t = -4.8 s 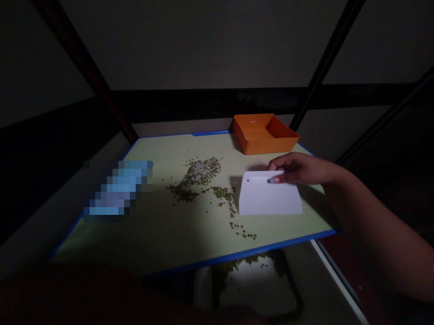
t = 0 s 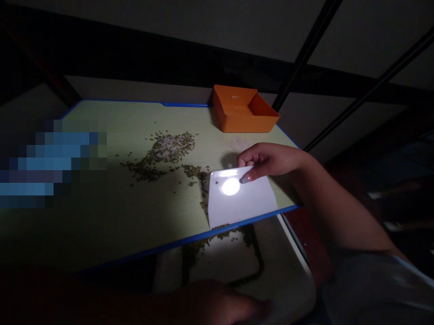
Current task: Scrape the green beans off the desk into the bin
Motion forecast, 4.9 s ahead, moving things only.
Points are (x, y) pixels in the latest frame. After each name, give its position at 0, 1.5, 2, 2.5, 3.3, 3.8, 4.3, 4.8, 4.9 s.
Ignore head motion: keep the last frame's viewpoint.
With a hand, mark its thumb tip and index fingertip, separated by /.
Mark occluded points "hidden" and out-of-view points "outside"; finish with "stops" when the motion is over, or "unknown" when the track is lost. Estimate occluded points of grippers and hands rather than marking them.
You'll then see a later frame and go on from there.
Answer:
white plastic scraper: (241, 196) (240, 196) (242, 190) (252, 158) (245, 200) (238, 243) (222, 246) (229, 230) (232, 225)
white plastic bin: hidden (234, 265) (234, 265) (231, 263) (227, 261) (223, 262) (217, 264) (223, 260) (223, 260)
right hand: (243, 186)/(248, 179) (244, 186)/(248, 180) (246, 178)/(250, 173) (266, 148)/(275, 151) unknown

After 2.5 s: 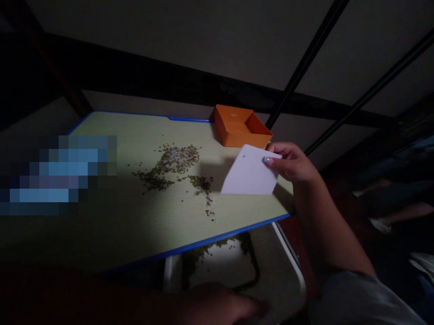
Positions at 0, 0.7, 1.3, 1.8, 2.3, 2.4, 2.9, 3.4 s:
white plastic scraper: (252, 172) (247, 208) (242, 245) (229, 247) (234, 234) (236, 230) (246, 222) (240, 229)
white plastic bin: (232, 269) (228, 267) (225, 268) (219, 270) (225, 266) stops

